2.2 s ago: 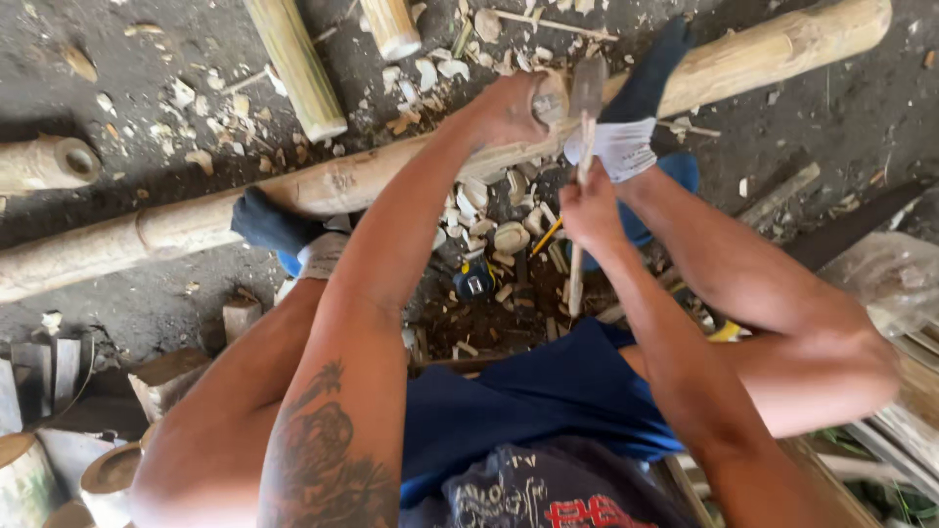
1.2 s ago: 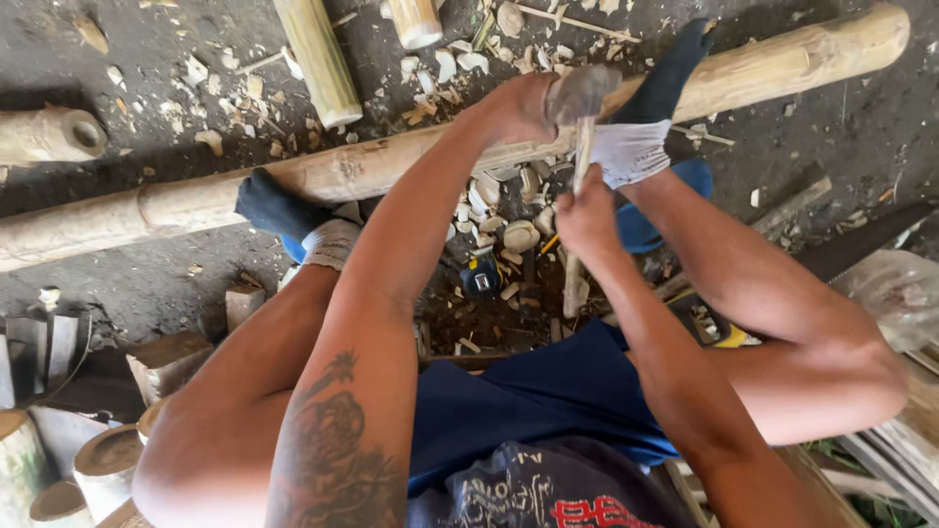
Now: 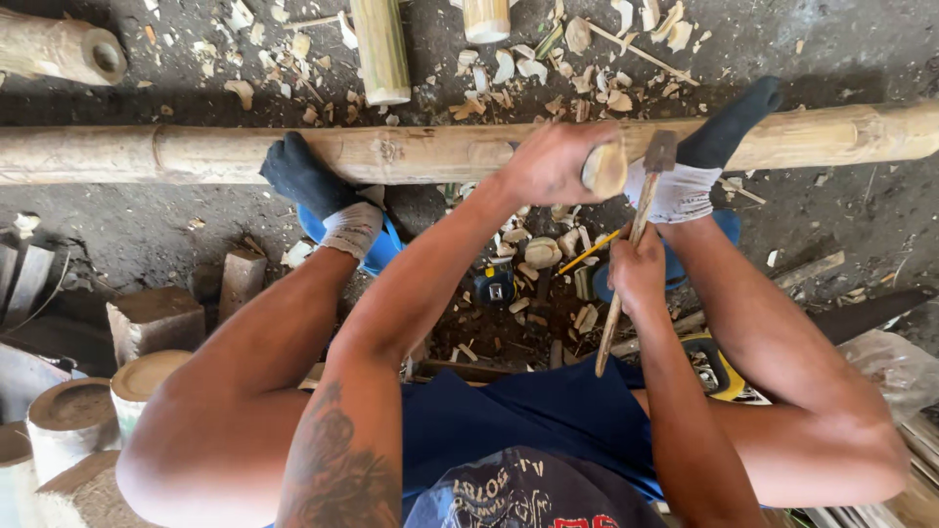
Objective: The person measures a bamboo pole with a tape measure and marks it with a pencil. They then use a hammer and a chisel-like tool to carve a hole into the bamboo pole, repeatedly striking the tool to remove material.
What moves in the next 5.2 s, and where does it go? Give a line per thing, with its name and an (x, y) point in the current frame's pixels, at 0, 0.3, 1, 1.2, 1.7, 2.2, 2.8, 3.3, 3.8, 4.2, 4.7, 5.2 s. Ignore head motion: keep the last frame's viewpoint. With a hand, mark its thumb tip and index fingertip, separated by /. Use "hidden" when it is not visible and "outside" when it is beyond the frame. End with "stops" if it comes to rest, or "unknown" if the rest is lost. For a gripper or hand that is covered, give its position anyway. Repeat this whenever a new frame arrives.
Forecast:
claw hammer with wooden handle: (643, 214) (622, 220) (609, 206) (609, 202) (602, 130) (304, 85) (246, 86) (243, 75) (201, 49) (356, 112) (453, 124) (608, 181)
chisel with wooden handle: (575, 161) (617, 51) (398, 102) (398, 100) (426, 112) (410, 121) (402, 126) (410, 119) (417, 111) (422, 106) (417, 129) (476, 39)
left hand: (614, 187)/(622, 147) (684, 41)/outside (401, 67)/(386, 56) (405, 68)/(394, 66) (463, 98)/(442, 77) (449, 112)/(428, 88) (439, 105)/(429, 88) (433, 105)/(428, 87) (428, 100)/(424, 78) (445, 92)/(439, 76) (450, 104)/(433, 84) (504, 15)/(496, 16)
right hand: (618, 243)/(621, 234) (600, 241)/(603, 237) (589, 240)/(591, 231) (590, 239)/(592, 229) (604, 180)/(604, 163) (407, 143)/(383, 91) (374, 129)/(316, 69) (364, 127)/(321, 67) (343, 127)/(299, 32) (414, 119)/(398, 74) (494, 143)/(493, 96) (599, 210)/(600, 204)

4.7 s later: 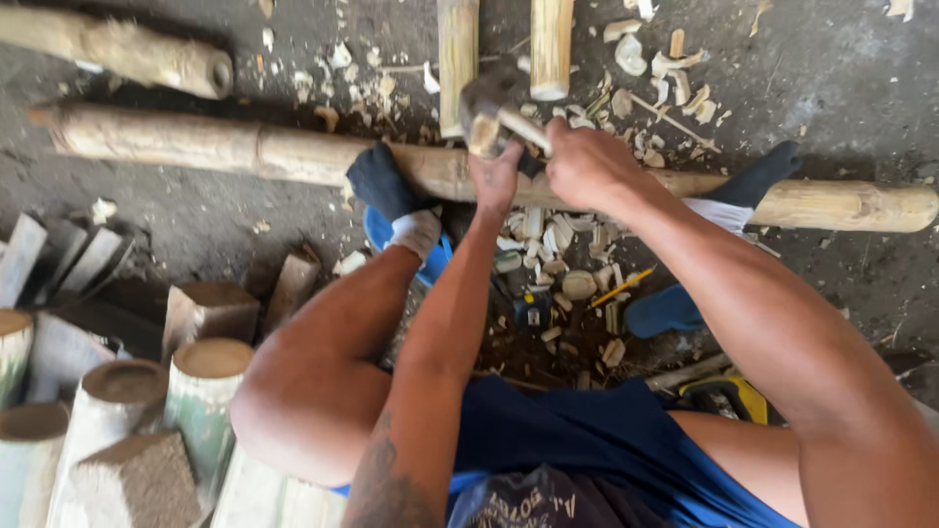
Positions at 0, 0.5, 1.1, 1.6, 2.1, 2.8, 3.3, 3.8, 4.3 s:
claw hammer with wooden handle: (534, 135) (649, 205) (642, 232) (645, 235) (653, 232) (795, 198) (893, 215) (828, 196) (856, 210)
chisel with wooden handle: (489, 147) (547, 81) (491, 128) (505, 120) (600, 103) (629, 133) (647, 140) (645, 136) (635, 135)
left hand: (521, 128)/(509, 111) (574, 65)/(565, 66) (500, 104)/(468, 104) (521, 102)/(476, 103) (632, 104)/(618, 75) (659, 160)/(655, 118) (659, 169)/(668, 113) (649, 171)/(659, 121) (642, 167)/(656, 121)
right hand: (568, 152)/(569, 117) (639, 230)/(640, 225) (628, 254)/(630, 250) (632, 261)/(633, 258) (636, 256)/(637, 252) (754, 206)/(773, 191) (868, 211)/(899, 204) (763, 183)/(790, 165) (711, 186)/(734, 172)

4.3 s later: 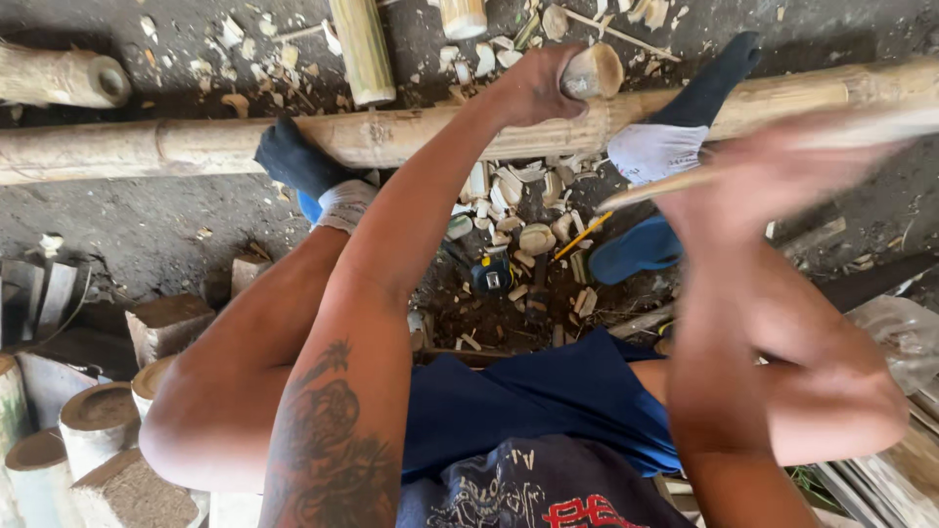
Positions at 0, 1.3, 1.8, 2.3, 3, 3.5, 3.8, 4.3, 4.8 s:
claw hammer with wooden handle: (807, 142) (596, 206) (587, 206) (585, 200) (410, 143) (398, 153) (225, 138) (266, 129) (584, 150)
chisel with wooden handle: (568, 84) (403, 71) (396, 131) (401, 130) (412, 146) (410, 155) (405, 148) (418, 141) (432, 80)
left hand: (581, 119)/(590, 63) (396, 38)/(353, 13) (404, 110)/(390, 103) (420, 109)/(412, 100) (436, 118)/(427, 110) (436, 126)/(428, 119) (440, 138)/(427, 120) (445, 131)/(437, 115) (444, 66)/(441, 57)
right hand: (645, 136)/(670, 115) (585, 234)/(584, 229) (576, 235)/(576, 229) (574, 229)/(574, 225) (462, 149)/(443, 114) (449, 155)/(432, 118) (276, 162)/(257, 142) (334, 154)/(320, 131) (583, 182)/(584, 167)

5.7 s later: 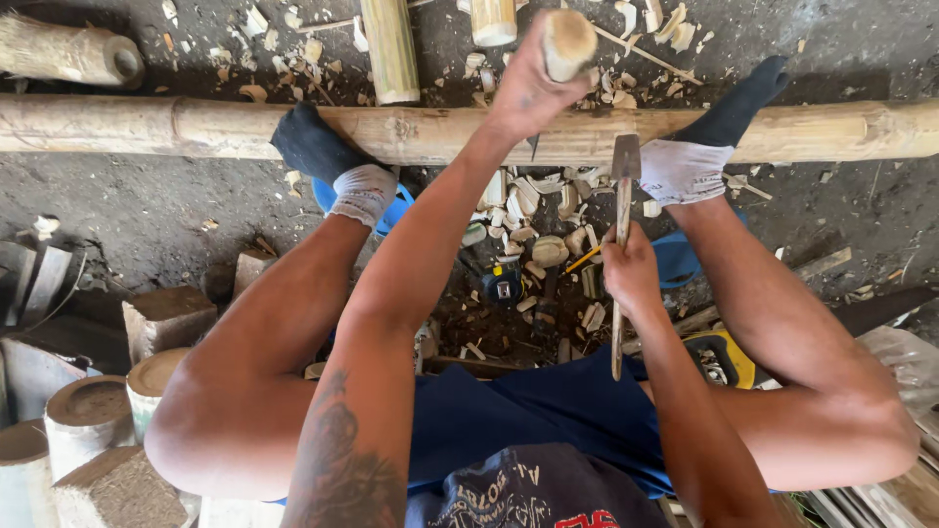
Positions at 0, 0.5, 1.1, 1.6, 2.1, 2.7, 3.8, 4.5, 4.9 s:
claw hammer with wooden handle: (624, 220) (684, 217) (903, 242) outside (852, 232) (621, 193) (625, 209) (645, 119) (661, 14)
chisel with wooden handle: (552, 73) (583, 117) (589, 137) (591, 144) (587, 148) (562, 139) (500, 65) (497, 50) (517, 35)
left hand: (595, 77)/(582, 16) (599, 141)/(627, 87) (595, 170)/(623, 105) (591, 180)/(625, 125) (580, 181)/(622, 126) (573, 173)/(591, 122) (554, 51)/(487, 1) (531, 25)/(528, 24) (537, 38)/(537, 2)
right hand: (608, 245)/(609, 239) (656, 231)/(664, 223) (791, 232)/(814, 226) (909, 218)/(920, 215) (743, 221)/(784, 200) (610, 225)/(629, 202) (612, 235)/(615, 229) (632, 144)/(634, 123) (649, 22)/outside

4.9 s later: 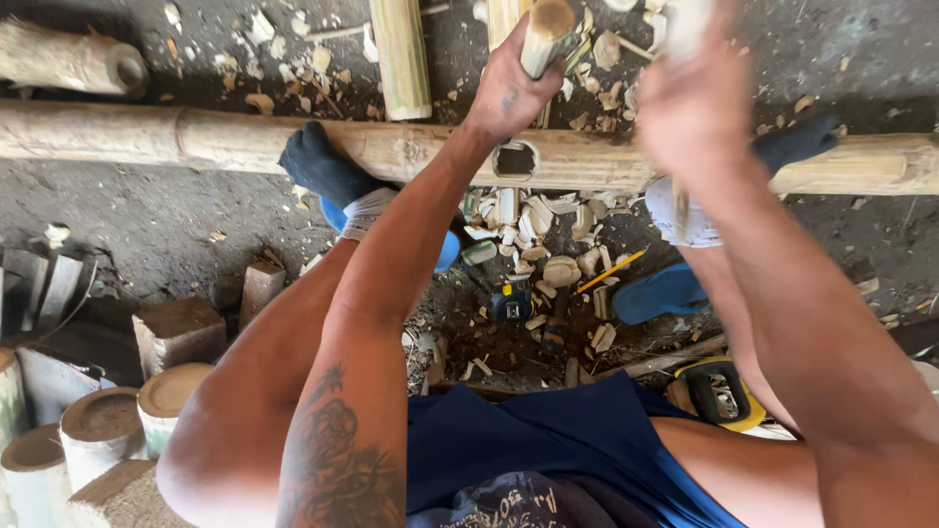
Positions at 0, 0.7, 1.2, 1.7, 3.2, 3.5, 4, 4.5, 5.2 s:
claw hammer with wooden handle: (687, 51) (640, 60) (604, 134) (661, 156) (621, 182) (660, 177) (608, 136) (593, 132) (604, 204)
chisel with wooden handle: (534, 62) (515, 69) (518, 105) (540, 83) (548, 130) (520, 110) (501, 119) (510, 119) (500, 120)
left hand: (555, 66)/(555, 28) (542, 84)/(538, 54) (548, 120)/(548, 96) (563, 88)/(558, 37) (596, 150)/(593, 101) (555, 112)/(546, 76) (540, 132)/(528, 82) (538, 142)/(518, 91) (585, 122)/(584, 107)
right hand: (673, 59)/(686, 9) (649, 121)/(659, 94) (602, 173)/(614, 157) (649, 182)/(650, 172) (620, 209)/(632, 192) (652, 206)/(656, 192) (618, 188)/(627, 160) (606, 183)/(619, 159) (598, 218)/(608, 194)

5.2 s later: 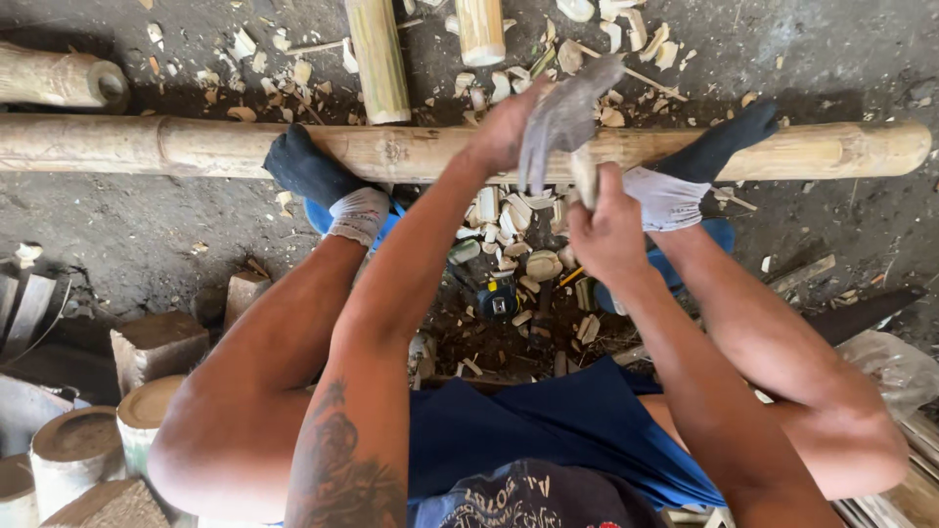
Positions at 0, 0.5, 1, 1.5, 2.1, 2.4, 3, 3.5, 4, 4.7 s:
claw hammer with wooden handle: (584, 179) (594, 164) (516, 150) (505, 128) (524, 140) (524, 163) (613, 161) (623, 150) (654, 96) hidden
chisel with wooden handle: (481, 105) (474, 106) (469, 141) (465, 127) (475, 157) (476, 150) (478, 126) (492, 54) (496, 61) (518, 74)
left hand: (561, 107)/(560, 95) (507, 101)/(479, 72) (506, 126)/(486, 101) (503, 134)/(478, 109) (501, 157)/(495, 153) (502, 146)/(483, 120) (501, 132)/(470, 97) (519, 15)/outside (515, 24)/(494, 6) (544, 64)/(521, 39)
right hand: (579, 193)/(587, 169) (587, 186)/(593, 168) (543, 175)/(549, 145) (533, 158)/(538, 119) (548, 179)/(555, 153) (538, 185)/(547, 158) (610, 179)/(614, 168) (619, 174)/(619, 165) (649, 119)/(647, 110) unknown

